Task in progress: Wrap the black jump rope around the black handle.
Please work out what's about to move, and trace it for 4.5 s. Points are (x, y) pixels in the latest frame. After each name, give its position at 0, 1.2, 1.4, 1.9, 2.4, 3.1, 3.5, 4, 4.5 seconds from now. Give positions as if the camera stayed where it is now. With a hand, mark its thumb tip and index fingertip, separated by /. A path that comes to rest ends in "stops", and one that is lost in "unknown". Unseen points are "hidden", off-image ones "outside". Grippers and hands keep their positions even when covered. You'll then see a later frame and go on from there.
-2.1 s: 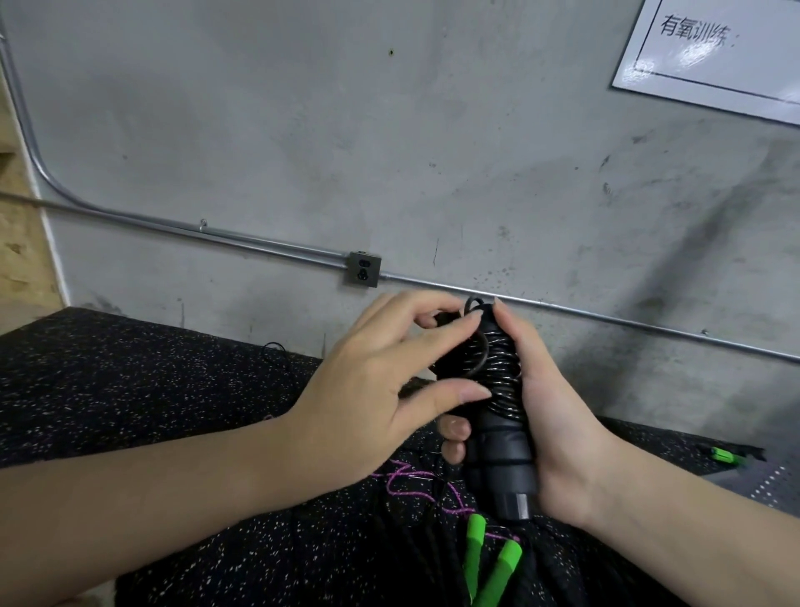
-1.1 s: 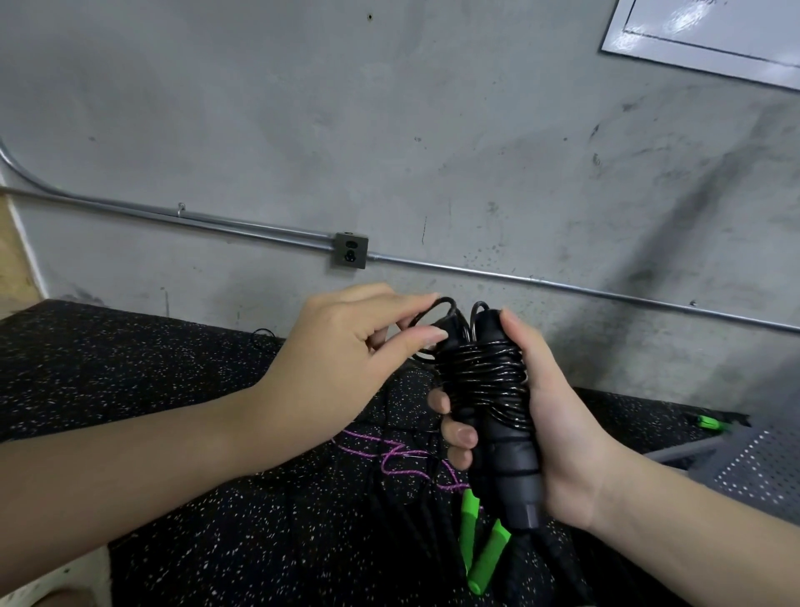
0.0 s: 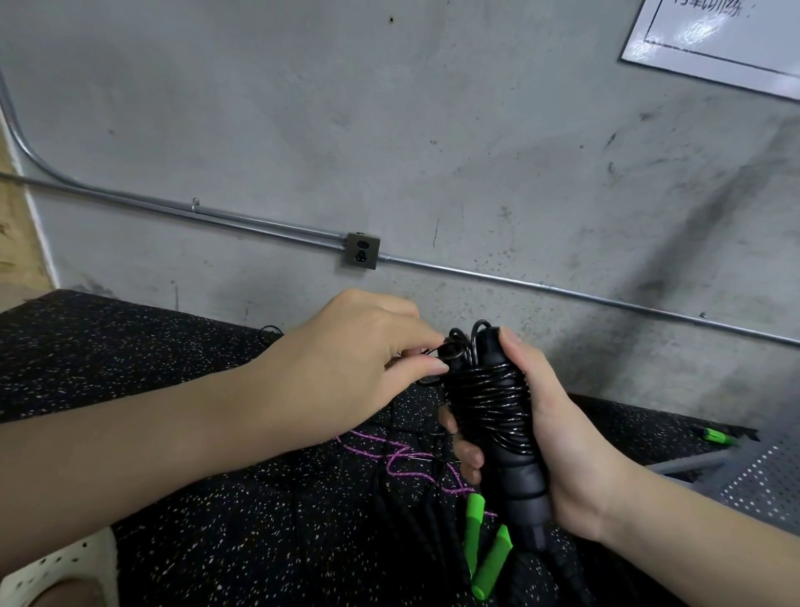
black jump rope with foam handles: (499, 432) (512, 454) (510, 455) (524, 416) (509, 426) (504, 430) (502, 435) (501, 453) (499, 458)
left hand: (451, 357)/(437, 363) (457, 397)/(472, 370) (458, 375)/(459, 351) (446, 336)/(441, 302) (460, 328)/(467, 281) (451, 341)/(473, 310) (452, 341)/(481, 315) (445, 366)/(475, 360) (452, 380)/(441, 375)
right hand: (491, 333)/(439, 388) (485, 354)/(442, 415) (485, 350)/(437, 410) (526, 312)/(470, 358) (509, 319)/(440, 360) (498, 326)/(442, 377) (491, 332)/(444, 394) (478, 351)/(435, 423) (475, 357)/(436, 426)

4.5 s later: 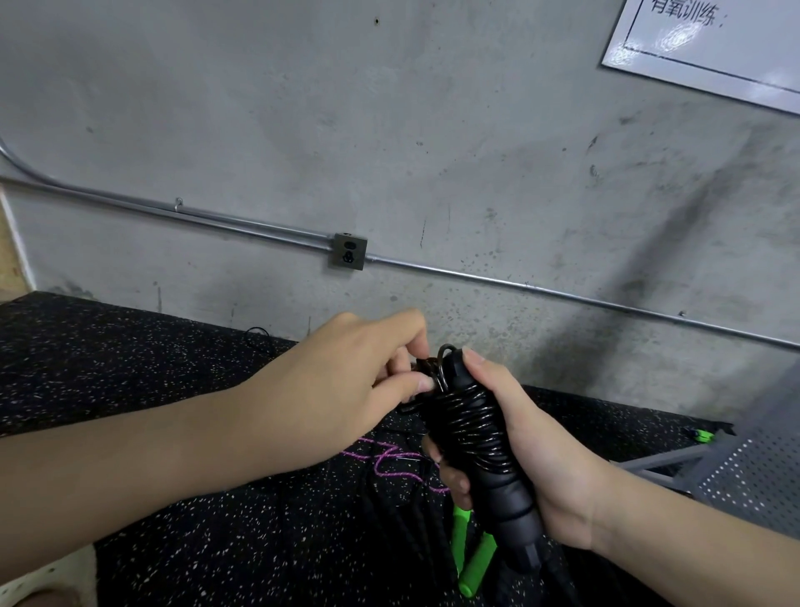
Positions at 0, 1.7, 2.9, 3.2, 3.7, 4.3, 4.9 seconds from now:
black jump rope with foam handles: (480, 454) (471, 472) (358, 588) outside outside outside hidden
black jump rope with foam handles: (390, 531) (390, 531) (390, 531) (390, 531) (390, 531) (390, 531) (374, 525)
left hand: (434, 379)/(423, 373) (417, 367)/(428, 377) (341, 535)/(338, 495) outside outside (303, 583)/(299, 591) (366, 521)/(367, 532)
right hand: (456, 356)/(419, 424) (450, 377)/(405, 416) (343, 571)/(336, 573) outside outside (338, 601)/outside (364, 537)/(393, 516)

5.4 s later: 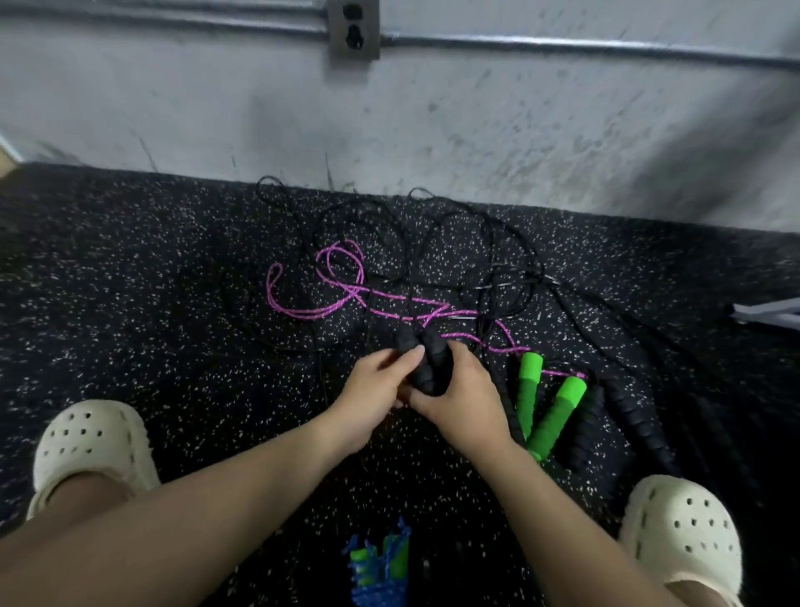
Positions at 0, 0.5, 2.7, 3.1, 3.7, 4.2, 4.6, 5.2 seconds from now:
black jump rope with foam handles: (424, 363) (470, 378) hidden hidden hidden hidden hidden hidden
left hand: (422, 348)/(428, 361) (362, 334)/(380, 289) unknown
right hand: (398, 389)/(435, 358) (447, 361)/(407, 365) unknown

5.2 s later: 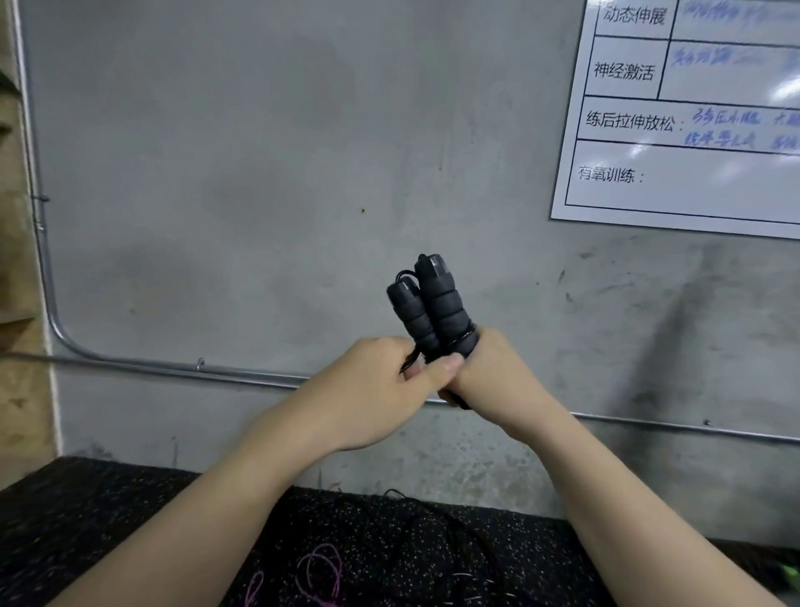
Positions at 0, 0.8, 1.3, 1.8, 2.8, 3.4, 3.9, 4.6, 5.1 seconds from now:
black jump rope with foam handles: (438, 328) (408, 329) (414, 336) (416, 316) (399, 287) (421, 304) (419, 275) (409, 286) (415, 274)
left hand: (455, 357)/(405, 387) (417, 359)/(368, 370) (432, 353)/(410, 372) (414, 316)/(398, 362) (432, 297)/(367, 334) (420, 315)/(331, 338) (432, 301)/(386, 343) (402, 292)/(384, 339) (408, 296)/(322, 325)
right hand: (431, 366)/(443, 371) (384, 383)/(397, 367) (393, 394)/(395, 365) (389, 385)/(400, 375) (380, 337)/(370, 338) (395, 369)/(398, 356) (401, 344)/(401, 333) (374, 371)/(392, 368) (397, 334)/(420, 338)

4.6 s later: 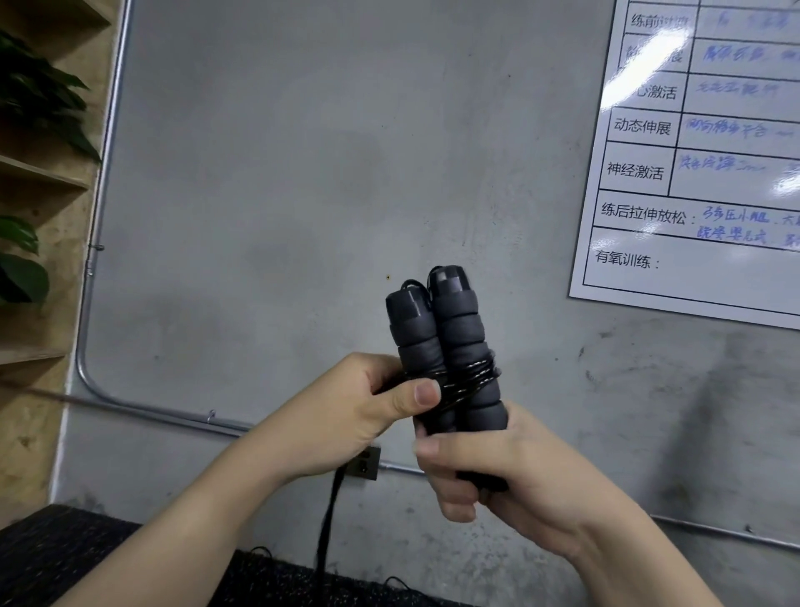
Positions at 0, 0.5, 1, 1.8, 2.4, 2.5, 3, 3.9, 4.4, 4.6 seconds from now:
black jump rope with foam handles: (452, 373) (455, 358) (412, 367) (438, 352) (430, 380) (431, 379) (438, 386) (440, 380) (445, 380) (443, 369)
left hand: (453, 384)/(421, 419) (451, 383)/(363, 401) (468, 381)/(391, 430) (447, 383)/(354, 381) (447, 394)/(387, 423) (442, 391)/(412, 423) (425, 389)/(352, 416) (482, 406)/(396, 419) (446, 385)/(421, 384) (433, 384)/(381, 387)
right hand: (417, 456)/(433, 453) (435, 416)/(454, 420) (402, 418)/(409, 424) (410, 415)/(424, 415) (392, 430)/(385, 427) (392, 427)/(390, 428) (392, 463)/(405, 453) (418, 438)/(425, 446) (396, 446)/(384, 416) (396, 427)/(388, 406)

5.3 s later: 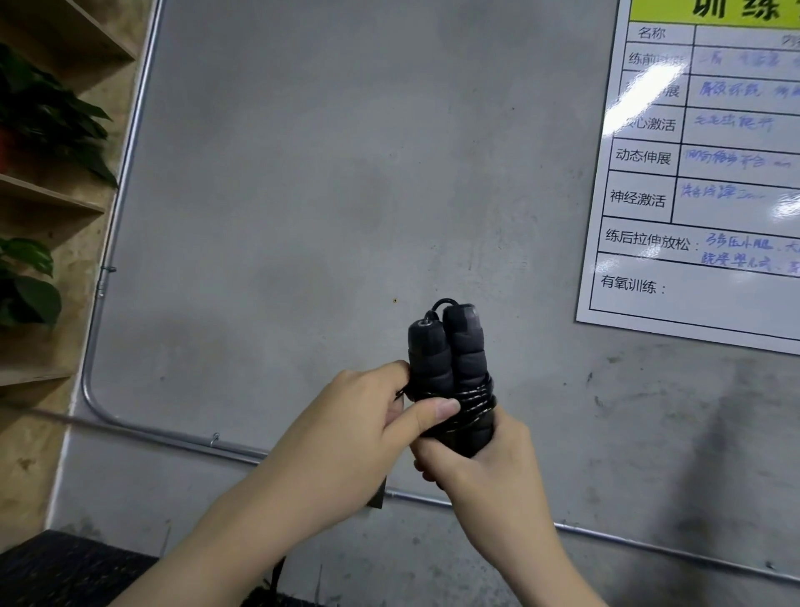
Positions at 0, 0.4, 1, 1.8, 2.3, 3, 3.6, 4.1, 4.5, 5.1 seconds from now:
black jump rope with foam handles: (452, 388) (465, 404) (469, 374) (473, 409) (467, 388) (441, 405) (431, 387) (442, 377) (437, 400) (464, 380)
left hand: (451, 395)/(429, 411) (459, 409)/(390, 425) (449, 385)/(358, 420) (476, 397)/(451, 415) (458, 397)/(398, 429) (442, 384)/(454, 396) (415, 393)/(331, 405) (447, 398)/(389, 411) (451, 376)/(435, 392) (454, 387)/(362, 416)
right hand: (409, 438)/(415, 427) (427, 482)/(442, 483) (442, 435)/(461, 447) (434, 496)/(412, 466) (437, 454)/(456, 463) (399, 478)/(390, 471) (403, 460)/(420, 459) (413, 435)/(425, 432) (386, 464)/(400, 429) (432, 438)/(456, 430)

